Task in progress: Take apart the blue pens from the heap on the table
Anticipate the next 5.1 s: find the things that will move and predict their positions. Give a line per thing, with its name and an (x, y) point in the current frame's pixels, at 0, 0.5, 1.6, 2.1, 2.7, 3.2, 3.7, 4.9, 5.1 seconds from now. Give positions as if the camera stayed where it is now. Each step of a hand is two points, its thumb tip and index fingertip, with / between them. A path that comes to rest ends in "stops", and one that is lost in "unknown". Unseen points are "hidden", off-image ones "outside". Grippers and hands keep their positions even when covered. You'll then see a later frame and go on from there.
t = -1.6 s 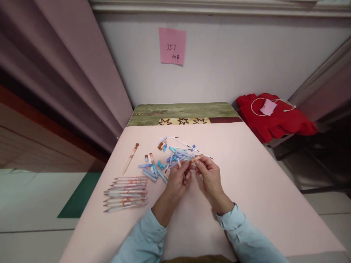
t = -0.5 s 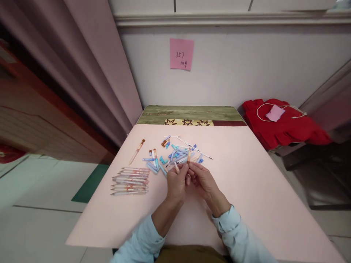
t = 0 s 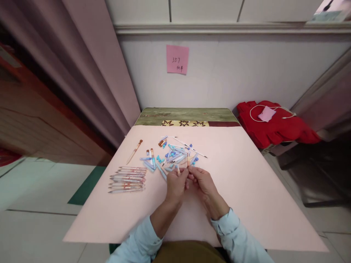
peach pen barrel with refill: (178, 170) (177, 170) (179, 152) (179, 152) (168, 149) (172, 149) (178, 152) (184, 157) (184, 158)
orange patterned pen upper section: (188, 160) (190, 176) (196, 147) (190, 147) hidden hidden hidden (193, 147) (192, 147)
left hand: (191, 168)/(191, 173) (189, 168)/(186, 168) (181, 146)/(180, 149) (188, 151)/(185, 148) (175, 144)/(174, 149) (180, 146)/(178, 148) (186, 151)/(186, 150) (193, 156)/(190, 162) (192, 158)/(187, 165)
right hand: (189, 167)/(187, 173) (192, 180)/(194, 184) (203, 142)/(202, 145) (195, 144)/(196, 147) (182, 130)/(181, 129) (183, 136)/(181, 136) (189, 142)/(184, 145) (193, 146)/(193, 149) (191, 148)/(191, 147)

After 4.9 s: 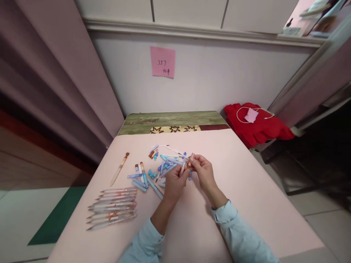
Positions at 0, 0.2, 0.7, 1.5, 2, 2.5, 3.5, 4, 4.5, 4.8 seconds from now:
peach pen barrel with refill: (182, 170) (182, 172) (184, 173) (181, 179) (181, 190) (184, 191) (187, 194) (188, 188) stops
orange patterned pen upper section: (191, 159) (190, 159) (190, 159) (198, 175) (196, 182) (198, 186) (198, 191) (198, 177) (195, 167) (194, 165)
left hand: (191, 169)/(189, 176) (190, 170)/(186, 179) (190, 170)/(187, 180) (184, 183)/(182, 184) (187, 192)/(185, 191) (189, 194)/(189, 190) (193, 195)/(195, 196) (194, 187)/(193, 188) (193, 177)/(193, 179) (194, 177)/(194, 177)
right hand: (191, 158)/(190, 160) (189, 160)/(188, 158) (189, 163)/(189, 161) (202, 177)/(198, 175) (202, 183)/(198, 181) (199, 187)/(196, 183) (200, 183)/(200, 195) (199, 184)/(191, 172) (191, 172)/(188, 173) (196, 171)/(187, 168)

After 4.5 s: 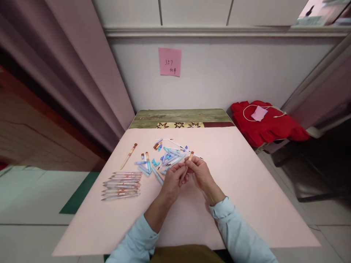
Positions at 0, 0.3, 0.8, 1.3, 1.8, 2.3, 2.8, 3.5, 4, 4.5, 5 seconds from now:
peach pen barrel with refill: (184, 174) (184, 175) (185, 175) (185, 175) (185, 176) (188, 177) (187, 177) (188, 179) (174, 171) (178, 172) hidden
orange patterned pen upper section: (191, 157) (190, 156) (191, 155) (191, 155) (190, 157) (191, 157) (188, 157) (189, 158) (180, 163) (185, 164) (170, 163)
left hand: (188, 166)/(189, 169) (188, 165)/(189, 166) (189, 165)/(191, 166) (189, 164)/(189, 162) (190, 167)/(189, 165) (193, 170)/(194, 173) (192, 170)/(193, 173) (191, 172)/(192, 179) (184, 165)/(184, 162) (186, 167)/(188, 166) (173, 165)/(173, 165)
right hand: (186, 161)/(185, 163) (191, 160)/(184, 158) (191, 160)/(185, 158) (191, 161)/(184, 159) (191, 162)/(184, 161) (190, 163)/(184, 164) (190, 162)/(183, 164) (188, 165)/(184, 169) (184, 169)/(182, 167) (191, 161)/(189, 162) (208, 153)/(206, 152)

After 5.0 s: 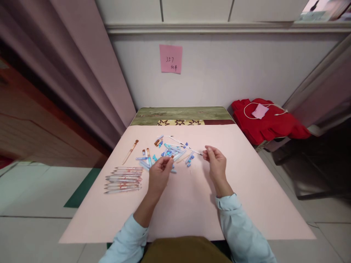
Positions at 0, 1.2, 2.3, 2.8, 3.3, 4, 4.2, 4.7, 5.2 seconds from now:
orange patterned pen upper section: (170, 158) (127, 159) (155, 160) (166, 162) (163, 163) (178, 171) (179, 172) (182, 173) (182, 173)
brown pen topper: (157, 142) (157, 142) hidden hidden hidden hidden hidden (185, 172) (185, 172)
left hand: (173, 160)/(173, 160) (130, 159)/(130, 156) (156, 161)/(158, 159) (168, 165)/(168, 162) (165, 164)/(166, 163) (180, 173)/(182, 171) (181, 174)/(183, 172) (183, 175)/(185, 173) (184, 175)/(187, 173)
right hand: (208, 148)/(206, 148) (173, 144)/(170, 145) (170, 148)/(171, 148) (199, 157)/(197, 157) (201, 168)/(201, 167) (193, 166)/(193, 163) (190, 168)/(191, 166) (189, 171)/(190, 168) (189, 172)/(188, 169)

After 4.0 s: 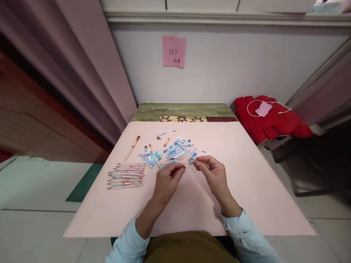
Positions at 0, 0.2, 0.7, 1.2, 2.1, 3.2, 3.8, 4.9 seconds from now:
peach pen barrel with refill: hidden hidden hidden hidden (163, 165) hidden hidden (127, 152)
orange patterned pen upper section: (182, 168) (183, 169) (186, 169) (187, 170) (159, 151) (132, 139) (135, 140) (135, 141)
brown pen topper: hidden hidden (190, 169) (190, 169) (157, 141) (134, 136) (136, 136) (137, 136)
left hand: (184, 170)/(186, 168) (185, 170)/(187, 169) (187, 171)/(189, 169) (188, 172)/(191, 170) (161, 154)/(164, 150) (137, 138)/(131, 140) (136, 144)/(134, 142) (156, 172)/(163, 163)
right hand: (197, 162)/(197, 160) (194, 165)/(195, 163) (194, 168)/(194, 165) (194, 169)/(192, 166) (200, 163)/(198, 160) (196, 167)/(194, 166) stops

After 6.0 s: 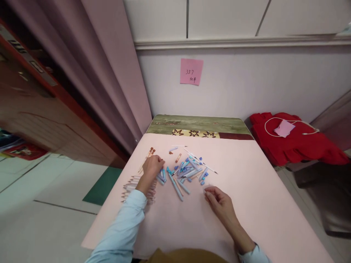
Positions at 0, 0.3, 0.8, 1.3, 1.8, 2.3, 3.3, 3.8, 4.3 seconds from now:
orange patterned pen upper section: (164, 162) (165, 162) (165, 160) (172, 163) (177, 161) (183, 152) (176, 155) (165, 161) (159, 159)
peach pen barrel: (196, 175) (196, 175) (196, 175) (196, 175) (193, 174) (203, 167) (205, 169) (194, 197) (196, 196)
left hand: (163, 162)/(161, 164) (166, 165)/(162, 168) (167, 163)/(164, 167) (173, 166)/(172, 169) (179, 163)/(180, 161) (184, 153)/(186, 152) (179, 160)/(176, 157) (168, 165)/(166, 163) (161, 162)/(161, 161)
right hand: (207, 193)/(205, 193) (206, 191)/(204, 192) (206, 192)/(205, 192) (204, 176)/(199, 175) (199, 174)/(198, 177) (204, 164)/(202, 167) (208, 170)/(206, 171) (198, 191)/(197, 187) (215, 186)/(215, 188)

